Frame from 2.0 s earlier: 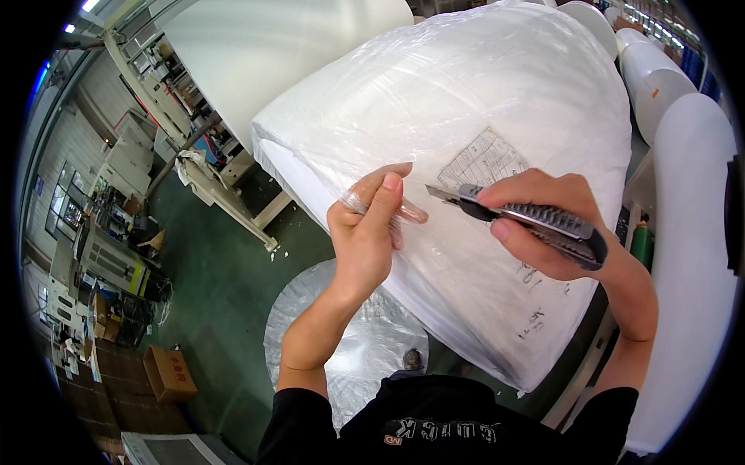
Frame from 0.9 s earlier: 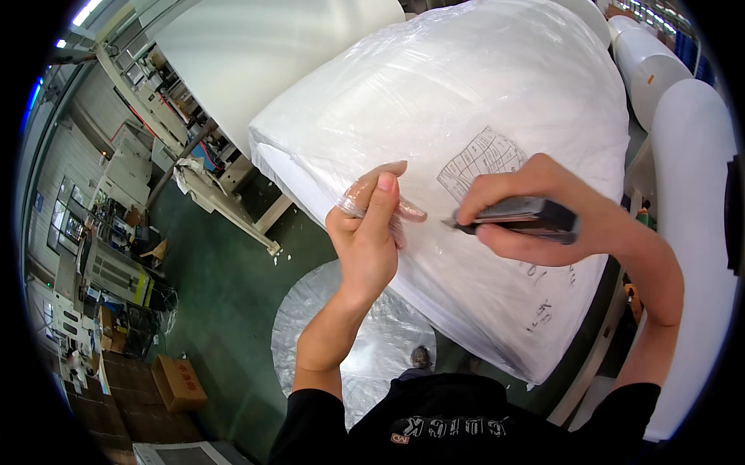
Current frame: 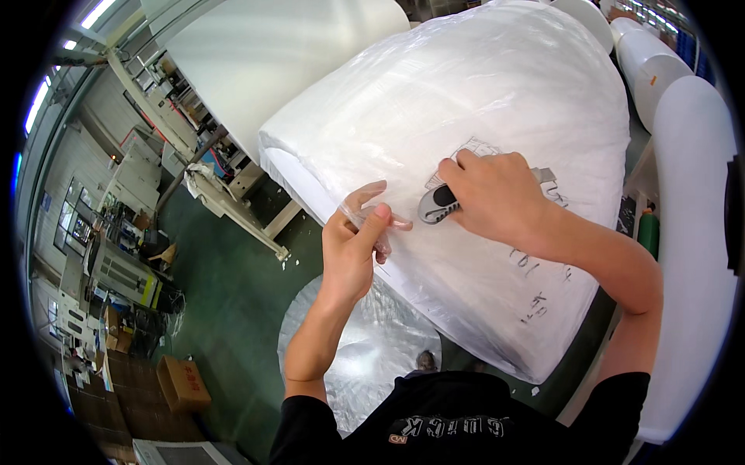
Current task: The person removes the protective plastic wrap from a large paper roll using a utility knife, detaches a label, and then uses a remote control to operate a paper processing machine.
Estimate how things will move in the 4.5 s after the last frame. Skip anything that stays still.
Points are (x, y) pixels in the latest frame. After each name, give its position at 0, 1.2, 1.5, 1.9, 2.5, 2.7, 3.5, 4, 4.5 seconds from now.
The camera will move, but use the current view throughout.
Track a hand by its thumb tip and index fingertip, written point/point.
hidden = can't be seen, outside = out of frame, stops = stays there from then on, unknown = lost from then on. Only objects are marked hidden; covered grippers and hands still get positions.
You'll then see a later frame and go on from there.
black and grey utility knife: (448, 199) (512, 83) (467, 80) (460, 91) (460, 164) (471, 159) (472, 165) (526, 191) (487, 181)
white paper label with QR code: (475, 151) (475, 151) (475, 151) (475, 151) (475, 151) (475, 151) (484, 160) (489, 165) hidden
left hand: (384, 202)/(383, 186) (467, 177)/(478, 199) (474, 192)/(484, 223) (481, 204)/(488, 232) (494, 215)/(494, 212) (507, 229)/(503, 203) (433, 181)/(432, 180) (430, 171)/(431, 164) (450, 170)/(457, 162)
right hand: (467, 203)/(463, 181) (489, 56)/(493, 86) (456, 80)/(453, 73) (441, 90)/(435, 70) (460, 187)/(473, 161) (468, 190)/(495, 171) (479, 180)/(485, 171) (515, 194)/(511, 183) (494, 191)/(493, 169)

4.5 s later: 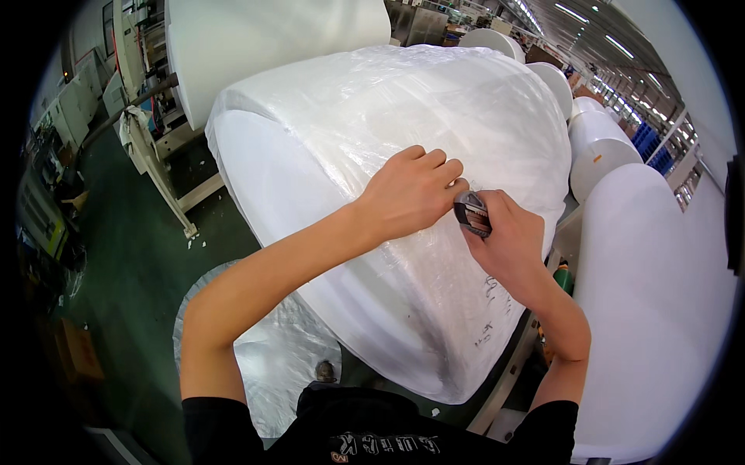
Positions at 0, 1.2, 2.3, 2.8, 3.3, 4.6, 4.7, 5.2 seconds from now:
black and grey utility knife: (473, 214) (499, 278) (463, 148) (465, 149) (460, 147) (491, 144) (485, 145) (585, 154)
white paper label with QR code: hidden (494, 213) (466, 217) stops
left hand: (439, 194)/(449, 189) (474, 159)/(466, 153) (460, 172)/(447, 171) (467, 185)/(459, 180) (458, 171)/(433, 181) (484, 175)/(462, 182) (479, 174)/(458, 182) (470, 166)/(453, 172)
right hand: (475, 224)/(484, 205) (493, 252)/(505, 245) (473, 178)/(464, 172) (476, 181)/(474, 178) (470, 166)/(468, 166) (487, 172)/(488, 176) (484, 171)/(485, 175) (596, 135)/(565, 152)

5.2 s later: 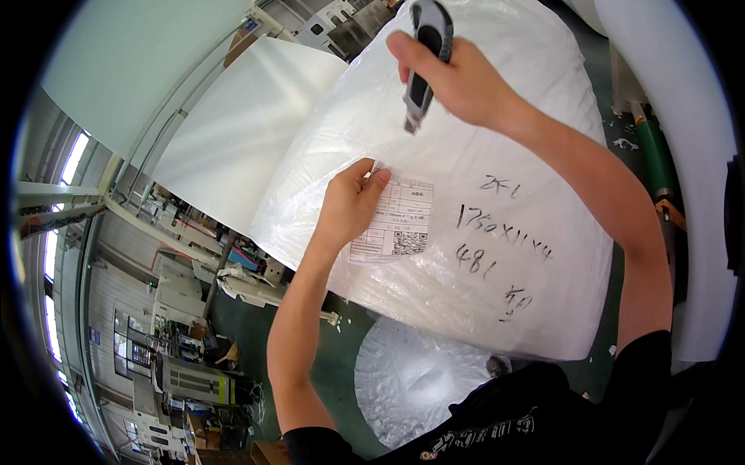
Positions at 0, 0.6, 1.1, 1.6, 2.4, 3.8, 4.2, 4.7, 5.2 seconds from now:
black and grey utility knife: (425, 64) (460, 110) (447, 129) (437, 140) (407, 167) (408, 166) (425, 169) (431, 172) (412, 111)
left hand: (385, 172)/(381, 187) (388, 163)/(385, 178) (386, 171)/(383, 171) (385, 178)/(383, 174) (377, 180)/(373, 178) (378, 181)/(373, 179) (374, 183)/(368, 182) (371, 182)/(366, 182) (378, 188)/(376, 182)
right hand: (390, 49)/(417, 82) (446, 112)/(434, 111) (469, 144)/(440, 113) (447, 146)/(463, 144) (423, 172)/(445, 158) (442, 173)/(453, 165) (447, 173)/(453, 163) (460, 171)/(460, 164) (419, 149)/(420, 139)

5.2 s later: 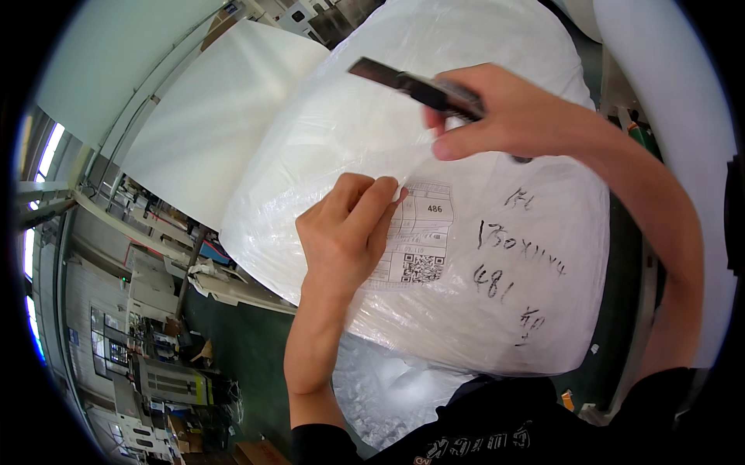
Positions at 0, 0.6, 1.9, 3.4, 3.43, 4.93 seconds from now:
black and grey utility knife: (442, 99) (412, 133) (572, 218) (544, 180) (544, 185) (550, 196)
white paper label with QR code: (416, 235) (416, 235) (504, 247) (495, 246) (492, 250) (483, 264)
left hand: (386, 195)/(385, 187) (396, 198)/(401, 177) (396, 182)/(381, 190) (466, 136)/(464, 135) (454, 130)/(452, 129) (479, 185)/(475, 184)
right hand: (450, 149)/(447, 136) (445, 171)/(446, 164) (549, 230)/(555, 202) (519, 194)/(530, 197) (520, 196)/(530, 199) (520, 222)/(536, 225)

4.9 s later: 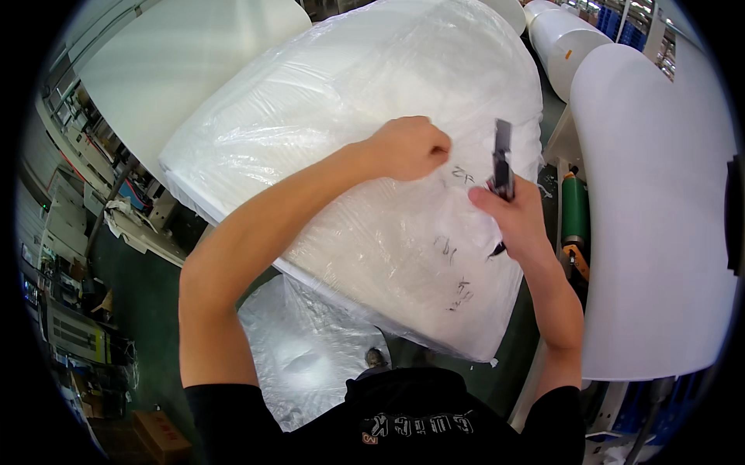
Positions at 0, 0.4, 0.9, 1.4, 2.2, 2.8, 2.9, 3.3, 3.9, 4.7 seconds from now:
black and grey utility knife: (502, 180) (530, 199) (540, 202) (454, 165) (432, 172) (471, 223) (460, 261) (430, 372) outside outside
white paper label with QR code: (436, 221) (451, 249) (449, 249) (371, 157) (328, 135) (270, 334) (295, 347) (353, 348) (358, 413) outside
left hand: (441, 160)/(436, 160) (447, 203)/(450, 206) (455, 194)/(459, 172) (359, 172)/(365, 169) (311, 111)/(307, 129) (271, 342)/(264, 310) (295, 349)/(293, 328) (350, 347)/(353, 343) (355, 417)/(363, 411) outside
right hand: (473, 195)/(485, 201) (492, 217)/(498, 221) (496, 218)/(499, 220) (437, 162)/(431, 163) (423, 199)/(428, 203) (448, 258)/(450, 232) (443, 284)/(444, 258) (435, 372)/(425, 366) outside outside

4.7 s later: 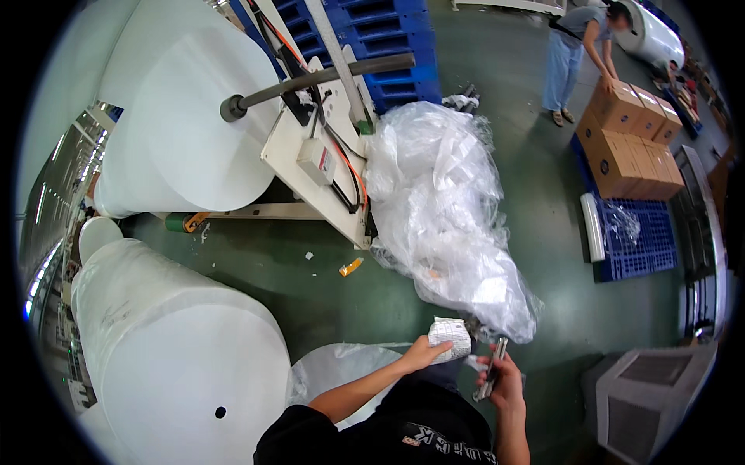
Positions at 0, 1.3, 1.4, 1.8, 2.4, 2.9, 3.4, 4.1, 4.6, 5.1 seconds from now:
black and grey utility knife: (492, 369) (535, 62) (523, 46) (506, 19) (509, 1) outside outside outside outside outside
white paper label with QR code: (449, 339) (527, 74) (514, 59) (494, 28) (498, 4) outside outside outside outside outside
left hand: (450, 343)/(456, 336) (524, 80)/(524, 82) (511, 66)/(511, 67) (491, 34)/(491, 36) (493, 6)/(492, 8) (487, 7)/(488, 9) (471, 10)/(471, 16) (433, 4)/(431, 7) outside (370, 1)/(370, 4)
right hand: (499, 361)/(495, 349) (530, 63)/(529, 67) (518, 48)/(518, 50) (500, 19)/(499, 21) (504, 1)/(503, 2) outside outside outside outside outside

